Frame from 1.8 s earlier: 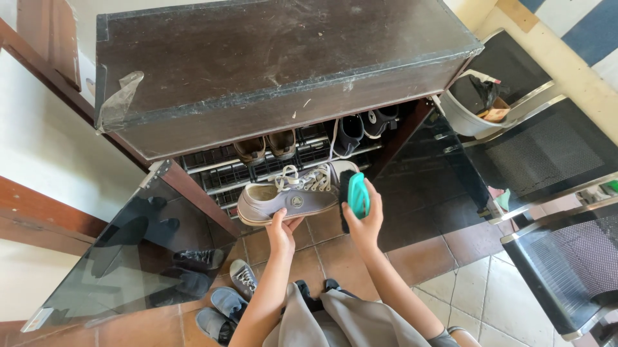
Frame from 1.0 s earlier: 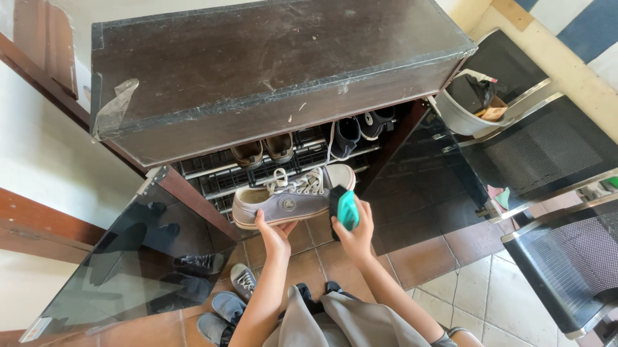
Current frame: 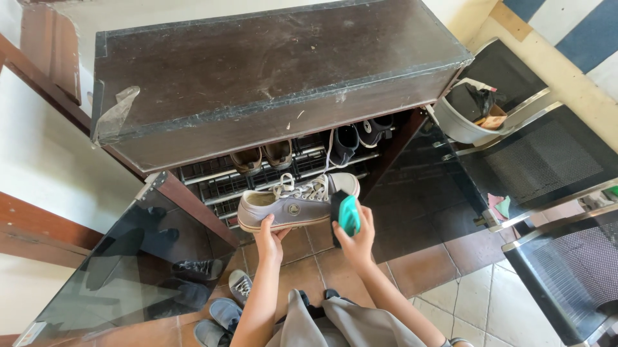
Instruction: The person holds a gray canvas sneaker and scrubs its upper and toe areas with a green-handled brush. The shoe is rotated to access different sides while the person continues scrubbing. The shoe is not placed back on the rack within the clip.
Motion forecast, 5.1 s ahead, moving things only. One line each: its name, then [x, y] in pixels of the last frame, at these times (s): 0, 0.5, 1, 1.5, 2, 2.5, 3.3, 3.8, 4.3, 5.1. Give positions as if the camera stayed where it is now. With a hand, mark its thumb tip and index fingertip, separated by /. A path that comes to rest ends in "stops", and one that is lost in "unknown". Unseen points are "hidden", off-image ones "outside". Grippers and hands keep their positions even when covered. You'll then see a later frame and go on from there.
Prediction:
left hand: [272, 212]/[266, 210] [264, 208]/[259, 211] [258, 209]/[260, 215] [257, 210]/[256, 213] [257, 211]/[249, 215] [254, 213]/[245, 215] [273, 210]/[254, 212] [273, 214]/[252, 215] [276, 217]/[249, 215] [275, 219]/[247, 214]
right hand: [335, 224]/[356, 198] [354, 207]/[374, 184] [360, 202]/[383, 178] [354, 197]/[376, 177] [346, 204]/[368, 182] [335, 208]/[357, 186] [318, 222]/[336, 193] [318, 223]/[335, 198] [313, 222]/[322, 200] [324, 214]/[335, 192]

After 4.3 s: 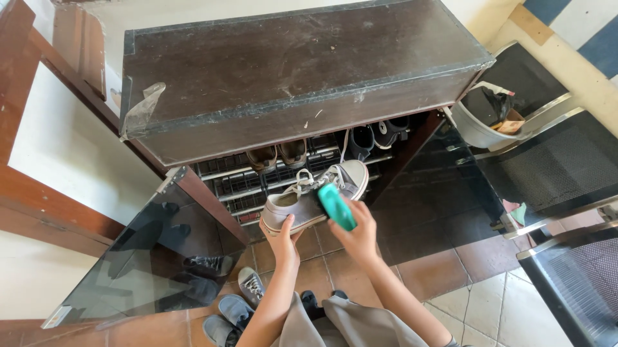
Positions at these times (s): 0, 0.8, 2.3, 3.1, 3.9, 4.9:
left hand: [292, 215]/[265, 212] [290, 218]/[262, 212] [284, 212]/[275, 212] [290, 210]/[272, 210] [299, 212]/[277, 208] [310, 220]/[285, 210]
right hand: [329, 222]/[338, 200] [340, 213]/[351, 192] [336, 226]/[348, 204] [354, 210]/[376, 190] [334, 225]/[352, 200] [339, 214]/[351, 194]

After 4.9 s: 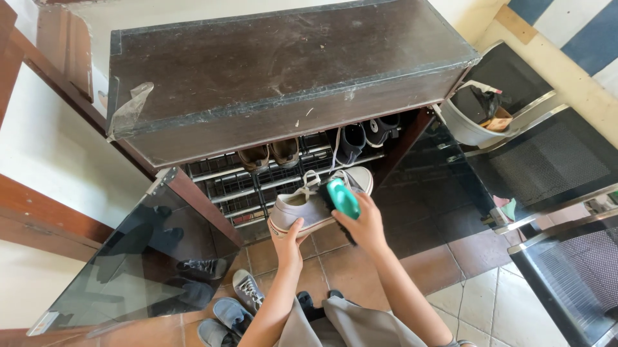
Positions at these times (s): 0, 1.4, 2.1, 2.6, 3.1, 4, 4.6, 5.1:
left hand: [302, 219]/[277, 210] [287, 215]/[269, 210] [276, 217]/[262, 215] [263, 216]/[253, 215] [262, 215]/[249, 213] [259, 221]/[245, 218] [262, 219]/[246, 216] [269, 220]/[251, 217]
right hand: [331, 213]/[343, 192] [327, 223]/[343, 202] [315, 227]/[329, 203] [304, 229]/[316, 203] [317, 213]/[329, 188] [327, 209]/[344, 182] [313, 216]/[324, 187] [303, 229]/[310, 200]

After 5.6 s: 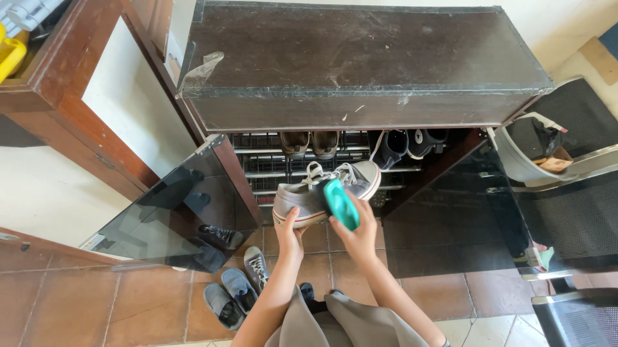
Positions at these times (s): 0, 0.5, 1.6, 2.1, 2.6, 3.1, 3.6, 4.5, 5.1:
left hand: [298, 207]/[282, 199] [295, 207]/[276, 197] [295, 203]/[285, 197] [293, 199]/[296, 199] [288, 197]/[293, 200] [300, 205]/[293, 197] [319, 228]/[312, 206] [324, 230]/[317, 202] [315, 224]/[314, 208]
right hand: [331, 217]/[345, 191] [349, 206]/[366, 186] [345, 215]/[359, 193] [342, 219]/[358, 198] [363, 205]/[384, 189] [370, 203]/[390, 188] [366, 207]/[381, 196] [352, 212]/[372, 189] [346, 220]/[365, 195]

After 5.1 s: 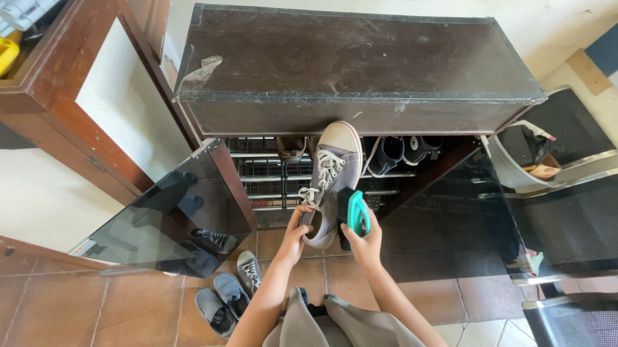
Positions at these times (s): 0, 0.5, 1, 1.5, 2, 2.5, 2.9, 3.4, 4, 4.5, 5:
left hand: [311, 229]/[311, 213] [312, 238]/[295, 211] [318, 243]/[299, 208] [303, 204]/[308, 212] [309, 202]/[311, 209] [303, 204]/[299, 207] [307, 204]/[304, 208] [306, 205]/[305, 209] [307, 205]/[305, 209] [300, 197]/[297, 202] [298, 193]/[295, 199]
right hand: [343, 225]/[362, 200] [337, 220]/[352, 197] [342, 211]/[357, 189] [333, 225]/[350, 198] [338, 211]/[355, 190] [330, 226]/[343, 199] [336, 217]/[349, 191] [338, 215]/[351, 190] [340, 213]/[356, 194] [334, 220]/[353, 194] [331, 224]/[348, 197]

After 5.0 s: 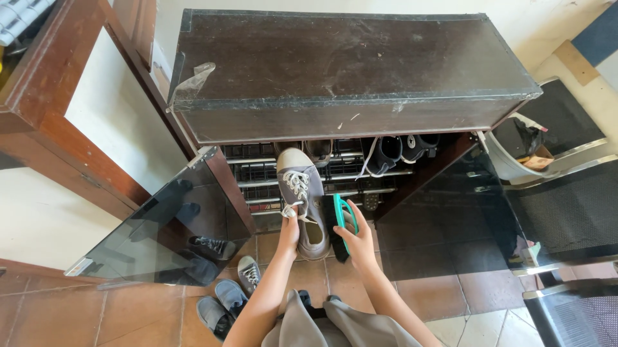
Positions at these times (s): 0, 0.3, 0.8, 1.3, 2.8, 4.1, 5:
left hand: [298, 199]/[294, 205] [303, 205]/[297, 210] [299, 201]/[296, 205] [298, 203]/[294, 204] [310, 206]/[306, 208] [296, 197]/[306, 207] [308, 203]/[320, 217]
right hand: [332, 229]/[348, 201] [335, 225]/[347, 202] [333, 221]/[343, 209] [330, 228]/[339, 214] [337, 217]/[351, 202] [330, 222]/[338, 210] [344, 214]/[352, 204]

